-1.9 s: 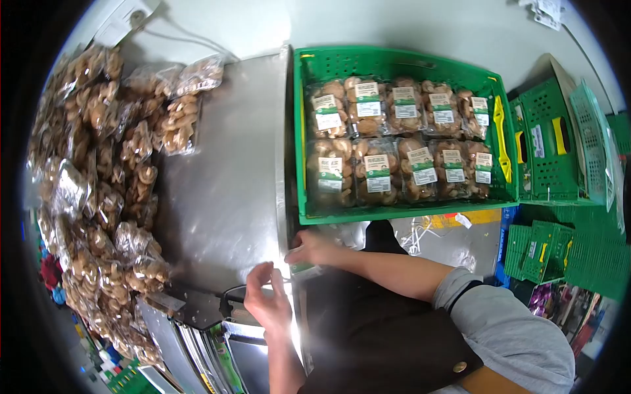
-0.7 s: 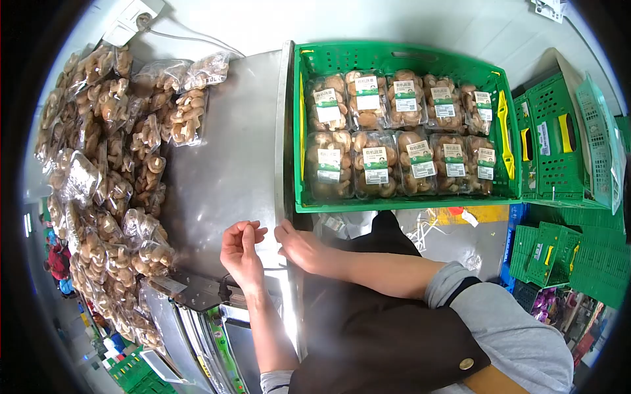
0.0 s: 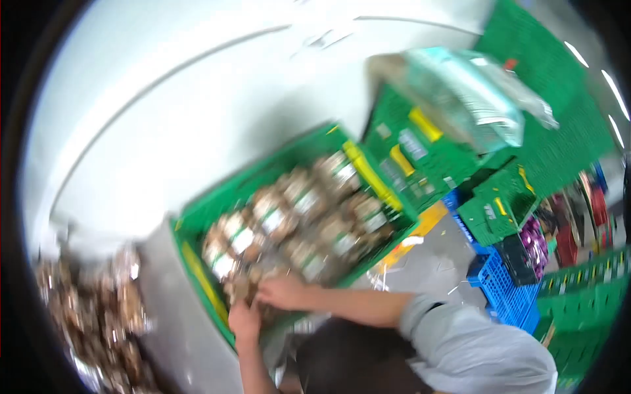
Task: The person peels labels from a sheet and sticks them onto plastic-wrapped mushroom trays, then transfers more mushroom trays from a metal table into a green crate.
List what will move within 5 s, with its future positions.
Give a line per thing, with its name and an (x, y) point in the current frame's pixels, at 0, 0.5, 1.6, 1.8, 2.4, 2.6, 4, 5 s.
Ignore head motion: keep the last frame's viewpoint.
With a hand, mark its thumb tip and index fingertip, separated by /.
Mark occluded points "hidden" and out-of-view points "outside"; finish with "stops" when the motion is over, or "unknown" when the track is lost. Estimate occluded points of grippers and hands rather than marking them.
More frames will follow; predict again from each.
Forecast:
sheet of small green and white labels: (475, 94) (475, 94) (291, 264) (302, 277) (305, 296) (301, 303) (317, 314) (318, 332)
left hand: (260, 292)/(249, 293) (256, 277)/(246, 275) (295, 333)/(255, 311) (248, 331)/(186, 312) (249, 299)/(232, 285) (243, 299)/(236, 295) (257, 298)/(254, 300) (248, 328)/(243, 332)
right hand: (260, 296)/(270, 292) (478, 120)/(487, 89) (313, 233)/(307, 208) (310, 254)/(290, 238) (314, 260)/(307, 249) (318, 268)/(305, 251) (314, 237)/(321, 233) (311, 244)/(311, 228)

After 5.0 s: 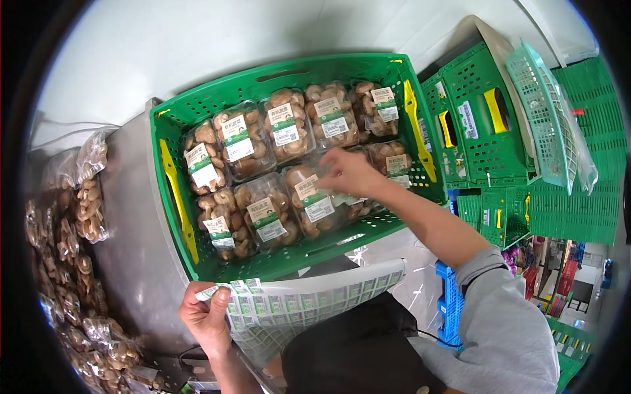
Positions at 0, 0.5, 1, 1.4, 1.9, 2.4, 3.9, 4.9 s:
sheet of small green and white labels: (311, 305) (277, 323) (250, 325) (238, 321) (289, 297) (333, 267) (265, 275) (237, 287)
left hand: (225, 291)/(216, 293) (210, 312)/(204, 313) (200, 319)/(195, 318) (208, 303)/(204, 302) (227, 261)/(242, 264) (246, 235)/(260, 242) (198, 270)/(213, 279) (203, 266)/(207, 268)
right hand: (327, 183)/(333, 163) (257, 220)/(261, 195) (215, 230)/(204, 223) (191, 290)/(197, 275) (243, 264)/(258, 249) (389, 97)/(388, 104) (236, 134)/(246, 115) (224, 267)/(222, 256)

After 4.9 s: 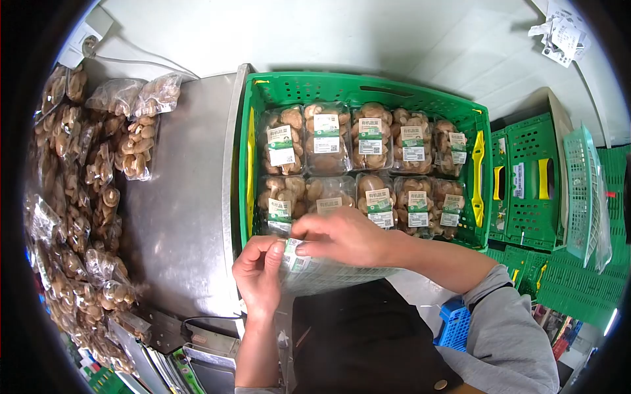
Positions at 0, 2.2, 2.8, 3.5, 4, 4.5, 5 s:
sheet of small green and white labels: (325, 273) hidden hidden (592, 183) stops
plastic-wrapped mushroom tray: (137, 148) (137, 148) (137, 152) (152, 162) (279, 125) (285, 134) (282, 126)
plastic-wrapped mushroom tray: (158, 96) (158, 96) (151, 98) (312, 118) (332, 127) (343, 133) (337, 122)
left hand: (282, 244)/(283, 247) (190, 233)/(189, 226) (120, 174)/(130, 171) (148, 201)/(148, 194) (255, 159)/(258, 152) (264, 166)/(271, 163) (299, 179)/(270, 171)
right hand: (305, 251)/(304, 239) (478, 84)/(483, 40) (159, 110)/(148, 98) (347, 120)/(340, 116) (357, 142)/(354, 135) (370, 150)/(369, 139) (356, 136)/(366, 121)

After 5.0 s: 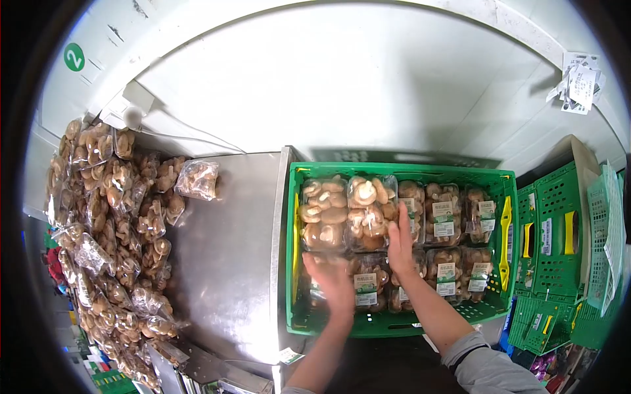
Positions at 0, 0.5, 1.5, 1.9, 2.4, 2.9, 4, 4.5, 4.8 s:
plastic-wrapped mushroom tray: hidden hidden hidden hidden hidden hidden (223, 249) (436, 207) (412, 208)
plastic-wrapped mushroom tray: hidden hidden hidden hidden hidden hidden (175, 286) (216, 297) (224, 309)
left hand: (338, 261)/(314, 252) (343, 236)/(328, 217) (302, 240)/(309, 227) (318, 266)/(311, 256) (336, 251)/(311, 228) (92, 317)/(92, 322) (174, 305)/(155, 299) (213, 308)/(215, 301) (222, 335)/(226, 312)
right hand: (389, 222)/(399, 205) (372, 224)/(385, 198) (367, 219)/(386, 192) (374, 205)/(397, 186) (374, 206)/(397, 182) (144, 258)/(137, 230) (214, 266)/(221, 267) (429, 242)/(431, 231) (427, 232)/(434, 224)

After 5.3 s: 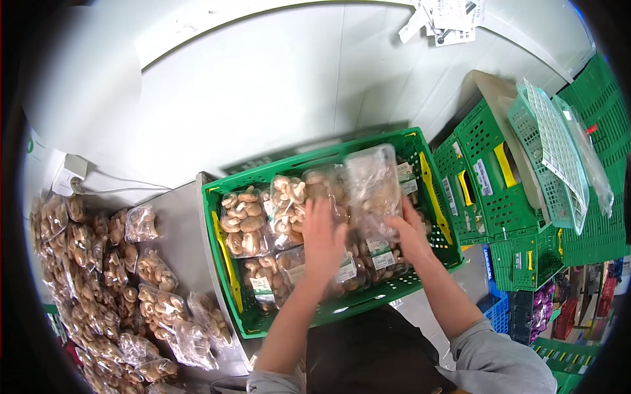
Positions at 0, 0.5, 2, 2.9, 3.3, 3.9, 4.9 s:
plastic-wrapped mushroom tray: (375, 189) (358, 186) (368, 187) stops
plastic-wrapped mushroom tray: (210, 317) (210, 317) (400, 171) stops
plastic-wrapped mushroom tray: (192, 345) (192, 345) (303, 297) (253, 289) stops
plastic-wrapped mushroom tray: hidden hidden (190, 354) (190, 354) (180, 348) (280, 297) (301, 279)
plastic-wrapped mushroom tray: (166, 307) (166, 307) (166, 307) (166, 307) (159, 312) (330, 277) (347, 265)
left hand: (342, 228)/(326, 204) (321, 230)/(311, 203) (277, 324)/(294, 285) (201, 350)/(181, 350) (194, 349)/(173, 356) (266, 324)/(263, 296) (163, 318)/(145, 322)
right hand: (386, 218)/(387, 194) (345, 212)/(356, 185) (392, 177)/(390, 158) (251, 288)/(253, 253) (166, 317)/(171, 296) (344, 287)/(343, 267) (243, 281)/(241, 258)

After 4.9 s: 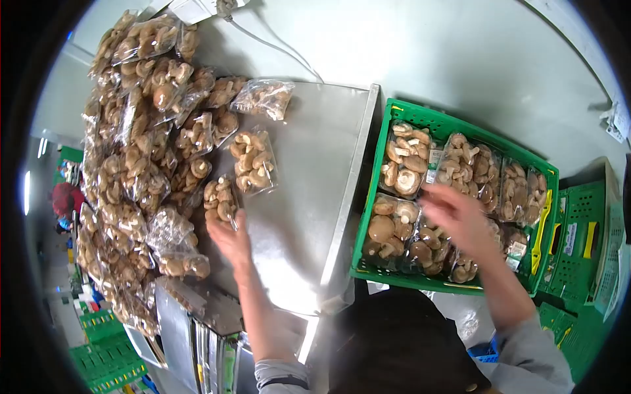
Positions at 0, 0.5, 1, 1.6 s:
plastic-wrapped mushroom tray: (253, 161) (247, 161) (485, 233) (534, 253)
plastic-wrapped mushroom tray: (221, 202) (217, 200) (391, 247) (492, 251)
left hand: (246, 213)/(214, 208) (232, 215)/(204, 204) (424, 293)/(416, 252) (508, 271)/(511, 246)
right hand: (426, 218)/(426, 193) (245, 179)/(271, 154) (503, 268)/(504, 230) (530, 270)/(547, 249)

